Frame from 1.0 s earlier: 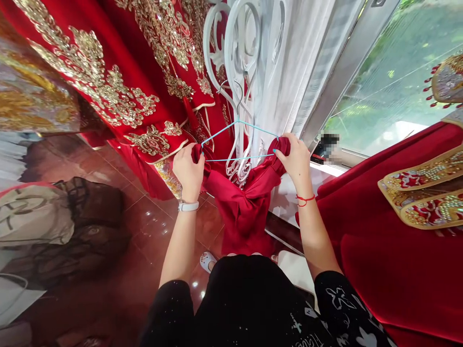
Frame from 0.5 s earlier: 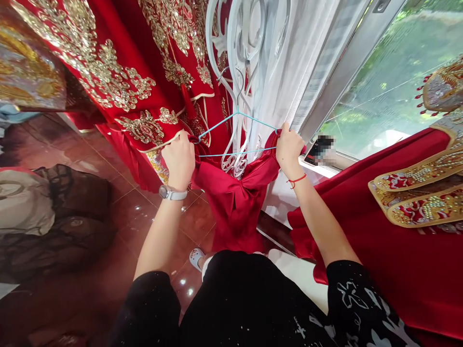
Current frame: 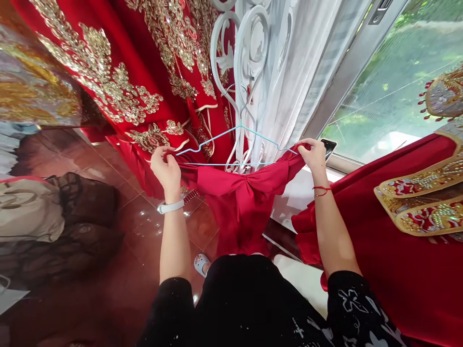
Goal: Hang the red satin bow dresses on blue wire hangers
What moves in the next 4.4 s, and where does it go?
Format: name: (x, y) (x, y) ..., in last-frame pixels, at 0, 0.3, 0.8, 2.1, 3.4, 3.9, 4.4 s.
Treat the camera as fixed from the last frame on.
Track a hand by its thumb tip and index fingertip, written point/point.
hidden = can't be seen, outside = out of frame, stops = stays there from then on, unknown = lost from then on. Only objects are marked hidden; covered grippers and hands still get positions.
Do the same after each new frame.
red satin bow dress: (243, 191) (240, 196) (242, 209) (243, 213) (237, 210) (241, 208) (239, 212)
left hand: (168, 160)/(175, 151) (172, 168)/(179, 160) (191, 179)/(196, 175) (193, 197)/(193, 195) (180, 178)/(154, 166) (202, 159)/(171, 131) (207, 192)/(206, 180)
right hand: (301, 149)/(295, 147) (298, 161)/(291, 157) (288, 169)/(291, 178) (302, 173)/(313, 153) (280, 148)/(275, 144) (283, 140)/(277, 140) (232, 159)/(224, 152)

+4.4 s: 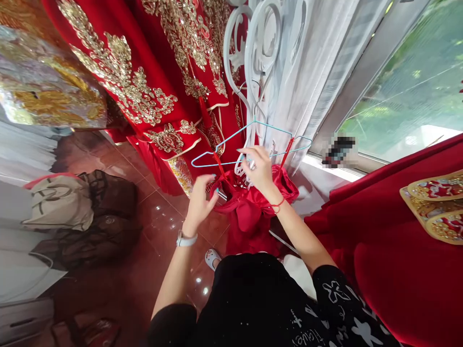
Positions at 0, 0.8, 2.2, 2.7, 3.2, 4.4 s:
red satin bow dress: (250, 210) (243, 212) (250, 205) (259, 200) (263, 204) (253, 202)
left hand: (218, 189)/(217, 177) (189, 168)/(193, 162) (221, 159)/(226, 158) (220, 159)/(225, 158) (221, 160)/(225, 159) (212, 176)/(203, 163)
right hand: (243, 157)/(235, 149) (222, 169)/(219, 169) unknown

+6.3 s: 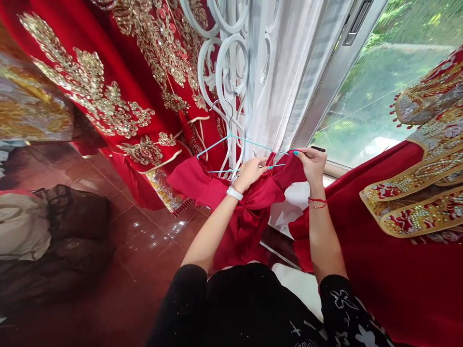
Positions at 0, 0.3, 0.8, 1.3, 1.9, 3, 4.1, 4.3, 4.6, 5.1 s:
red satin bow dress: (245, 204) (245, 203) (242, 203) (240, 207) (228, 208) (234, 205) (242, 223) (245, 225) (241, 227) (238, 236)
blue wire hanger: (235, 154) (234, 153) (229, 155) (229, 155) (230, 155) (232, 158) (246, 145) (250, 148) (245, 149) (218, 153)
left hand: (270, 168)/(270, 163) (269, 167)/(272, 164) (259, 176)/(265, 166) (229, 190)/(231, 181) (191, 168)/(189, 156) (184, 164)/(190, 159) (220, 179)/(220, 180) (222, 183)/(219, 181) (214, 179)/(209, 177) (192, 188)/(183, 190)
right hand: (296, 151)/(294, 152) (279, 146)/(276, 148) (284, 184)/(285, 174) (283, 238)/(280, 233) (269, 161)/(266, 152) (292, 153)/(284, 151) (286, 192)/(280, 187) (286, 196)/(280, 193) (286, 201)/(280, 197) (277, 202)/(272, 199)

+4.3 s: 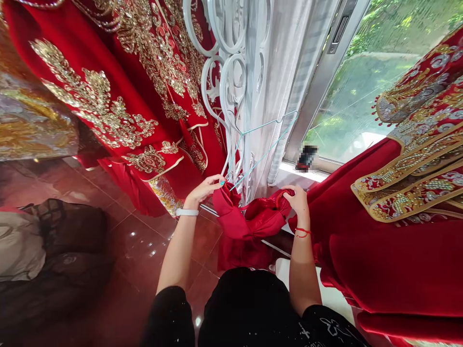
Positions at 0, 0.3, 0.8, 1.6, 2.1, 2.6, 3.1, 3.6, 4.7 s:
red satin bow dress: (250, 224) (246, 225) (243, 234) (253, 233) (250, 233) (250, 232) (249, 231) (244, 235) (235, 223)
blue wire hanger: (252, 152) (248, 154) (226, 160) stops
left hand: (225, 185)/(222, 184) (218, 182)/(213, 181) (196, 192)/(188, 195) (242, 265)/(243, 264) (216, 246)/(218, 245) (204, 236)/(200, 230) (193, 230)/(191, 224) (187, 225)/(174, 220) (173, 211)/(156, 203)
right hand: (285, 194)/(280, 190) (286, 198)/(279, 194) (277, 200)/(272, 197) (278, 190)/(270, 187) (281, 190)/(273, 189) (283, 189)/(274, 188) (288, 188)/(281, 187) unknown

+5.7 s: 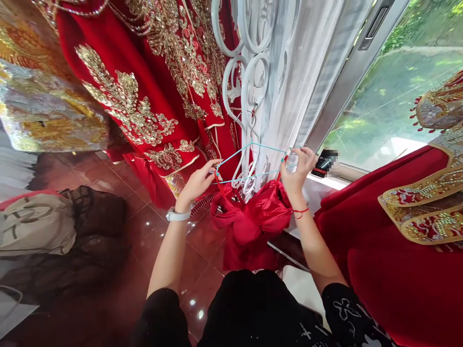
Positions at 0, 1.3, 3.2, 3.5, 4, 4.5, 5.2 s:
red satin bow dress: (252, 220) (238, 220) (249, 217) (251, 217) (259, 216) (253, 216) (245, 214)
left hand: (217, 174)/(221, 161) (186, 189)/(192, 181) (216, 177)/(217, 175) (216, 177)/(217, 175) (219, 176)/(219, 175) (219, 176)/(220, 176) (196, 185)/(196, 183)
right hand: (281, 161)/(281, 155) (220, 189)/(219, 191) (281, 205)/(284, 209) (313, 182)/(320, 183) (311, 162)/(322, 145) (295, 163)/(294, 148) (210, 176)/(210, 174)

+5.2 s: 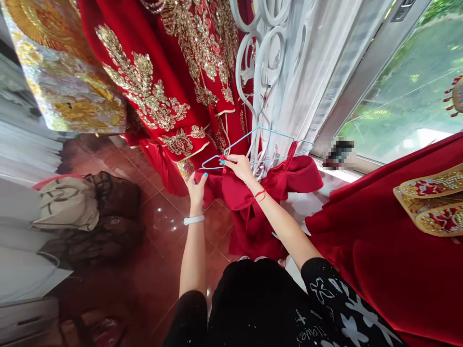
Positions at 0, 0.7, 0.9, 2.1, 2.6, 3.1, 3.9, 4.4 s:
red satin bow dress: (252, 202) (256, 200) (257, 199) (265, 199) (258, 197) (250, 202) (254, 196) (255, 198)
left hand: (206, 171)/(206, 170) (237, 159)/(238, 152) (274, 165)/(277, 155) (288, 164)/(293, 166) (253, 174)/(256, 171) (221, 245)/(219, 246) (224, 157)/(219, 145) (219, 157)/(213, 145)
right hand: (219, 162)/(219, 161) (326, 160)/(330, 154) (312, 167)/(311, 163) (299, 147)/(296, 147) (300, 160)/(305, 148) unknown

